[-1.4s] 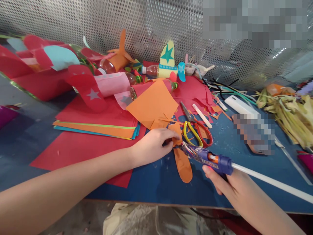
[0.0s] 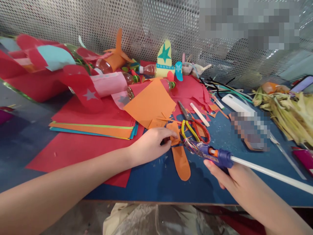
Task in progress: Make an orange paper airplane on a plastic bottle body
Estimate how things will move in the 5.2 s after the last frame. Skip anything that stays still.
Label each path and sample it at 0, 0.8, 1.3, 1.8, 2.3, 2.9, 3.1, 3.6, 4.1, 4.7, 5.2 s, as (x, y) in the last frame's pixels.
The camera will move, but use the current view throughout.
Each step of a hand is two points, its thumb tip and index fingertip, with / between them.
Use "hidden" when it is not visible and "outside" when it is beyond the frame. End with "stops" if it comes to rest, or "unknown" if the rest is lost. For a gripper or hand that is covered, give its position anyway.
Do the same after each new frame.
blue hot glue gun: (211, 153) (202, 156) (217, 153) (234, 143) (223, 137) stops
right hand: (206, 166)/(207, 169) (200, 169)/(198, 165) (212, 162)/(214, 174) (234, 149)/(233, 142) (230, 145)/(225, 133) (194, 152)/(195, 154) (182, 151)/(180, 149) (183, 151)/(183, 151) (186, 144)/(184, 145) (185, 143)/(182, 144) (184, 143)/(183, 146)

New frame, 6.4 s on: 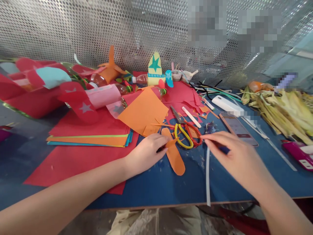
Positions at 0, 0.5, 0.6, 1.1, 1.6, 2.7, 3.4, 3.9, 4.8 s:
blue hot glue gun: (211, 131) (216, 138) (216, 139) (236, 152) (252, 148) (260, 136) stops
orange paper tail piece: (173, 151) (176, 152) (176, 152) (176, 152) (176, 152) (175, 155) (189, 136) (199, 127) (204, 119)
orange paper sheet: (144, 112) (144, 112) (144, 112) (144, 112) (144, 112) (150, 114) (152, 114) (159, 119) (167, 124)
left hand: (166, 147)/(171, 145) (170, 141)/(170, 128) (168, 137)/(168, 126) (214, 178)/(209, 184) (232, 171)/(228, 181) (143, 118)/(139, 117) (146, 123)/(142, 107) (159, 134)/(157, 122) (159, 110)/(158, 100)
right hand: (207, 141)/(201, 140) (220, 145)/(217, 138) (221, 145)/(218, 138) (230, 164)/(237, 147) (239, 160)/(250, 143) (174, 144)/(171, 139) (188, 130)/(184, 129) (198, 121)/(194, 119) (204, 115)/(200, 113)

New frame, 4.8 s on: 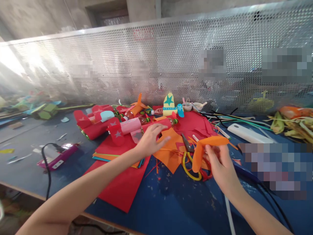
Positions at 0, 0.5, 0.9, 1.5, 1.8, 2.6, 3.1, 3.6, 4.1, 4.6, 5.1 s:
blue hot glue gun: (240, 170) (240, 170) (240, 170) (240, 170) (240, 170) (240, 170) (240, 170) (240, 170) (240, 170) (240, 170) (233, 164)
orange paper tail piece: (202, 148) (196, 149) (201, 150) (208, 153) (206, 149) (192, 168) (181, 177) (181, 168) (180, 160) (180, 160) (175, 156)
red-wrapped bottle with orange wings: (161, 123) (157, 125) (153, 117) (171, 118) (175, 123) (183, 140) stops
left hand: (168, 137)/(168, 129) (151, 134)/(148, 120) (148, 126)/(142, 115) (163, 129)/(159, 117) (167, 133)/(163, 120) (169, 151)/(170, 133) (175, 166)/(180, 165) (174, 163)/(176, 165) (178, 161)/(175, 153) (175, 159)/(175, 157) (176, 155)/(172, 152)
right hand: (207, 145)/(206, 142) (198, 149)/(202, 147) (199, 154)/(208, 147) (204, 158)/(219, 148) (205, 147)/(212, 139) (197, 163)/(199, 149) (191, 171)/(193, 158) (191, 169)/(187, 165) (188, 163)/(189, 161) (188, 165)/(187, 165) (211, 145)/(207, 144)

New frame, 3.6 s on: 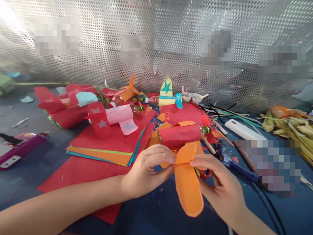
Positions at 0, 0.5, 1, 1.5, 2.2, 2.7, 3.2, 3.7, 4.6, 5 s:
blue hot glue gun: (232, 163) (232, 163) (232, 163) (231, 161) (231, 159) (243, 220) (234, 213) (226, 225) (226, 228) (218, 225)
orange paper tail piece: (188, 178) (183, 164) (183, 164) (175, 157) (177, 162) (180, 172) (182, 182) stops
left hand: (175, 166)/(178, 170) (179, 163)/(175, 153) (174, 160)/(174, 157) (176, 155)/(170, 150) (173, 160)/(171, 158) (171, 168)/(175, 168) (170, 172)/(179, 170) stops
right hand: (193, 173)/(191, 170) (189, 165)/(190, 162) (190, 167)/(189, 168) (217, 145)/(212, 143) (235, 169)/(233, 159) outside/(229, 213) (219, 223)/(213, 198) (211, 224)/(213, 222) (213, 227)/(214, 220) (212, 223)/(211, 225)

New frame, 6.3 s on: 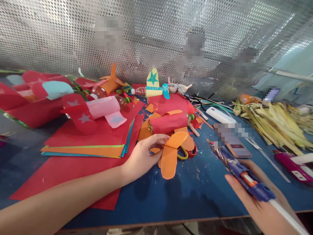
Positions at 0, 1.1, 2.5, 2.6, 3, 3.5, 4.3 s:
blue hot glue gun: (241, 173) (207, 160) stops
orange paper tail piece: (171, 153) (178, 160) (173, 152) (173, 150) (167, 130) (159, 127) (158, 129)
left hand: (163, 150)/(170, 141) (172, 157)/(171, 150) (163, 149)/(170, 150) (164, 148)/(168, 145) (148, 130)/(149, 121) (153, 135)/(153, 121) (152, 128)/(154, 125)
right hand: (229, 173)/(231, 168) (186, 160)/(183, 156) (180, 149)/(174, 151) (177, 149)/(173, 147) (172, 133)/(170, 130) (163, 124)/(162, 122) (162, 125)/(161, 126)

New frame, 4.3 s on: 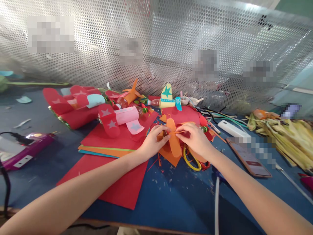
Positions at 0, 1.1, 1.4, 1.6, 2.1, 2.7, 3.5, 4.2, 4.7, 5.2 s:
blue hot glue gun: (220, 175) (220, 175) (226, 172) (225, 171) (250, 174) (203, 146) (199, 152) (199, 157) stops
orange paper tail piece: (174, 137) (173, 136) (173, 137) (173, 137) (173, 136) (163, 130) (165, 133) (164, 135) stops
left hand: (169, 136)/(170, 134) (168, 135)/(169, 134) (168, 135)/(169, 134) (168, 136)/(169, 134) (168, 136)/(169, 134) (161, 127)/(159, 130) (161, 128)/(160, 130) (164, 130)/(160, 132) stops
right hand: (177, 134)/(176, 135) (224, 158)/(230, 159) (231, 181)/(231, 169) (229, 179)/(228, 168) (251, 185)/(242, 180) (197, 150)/(194, 161) (194, 159)/(193, 167) (192, 166)/(193, 171) (194, 167)/(194, 172) (193, 169)/(199, 180)

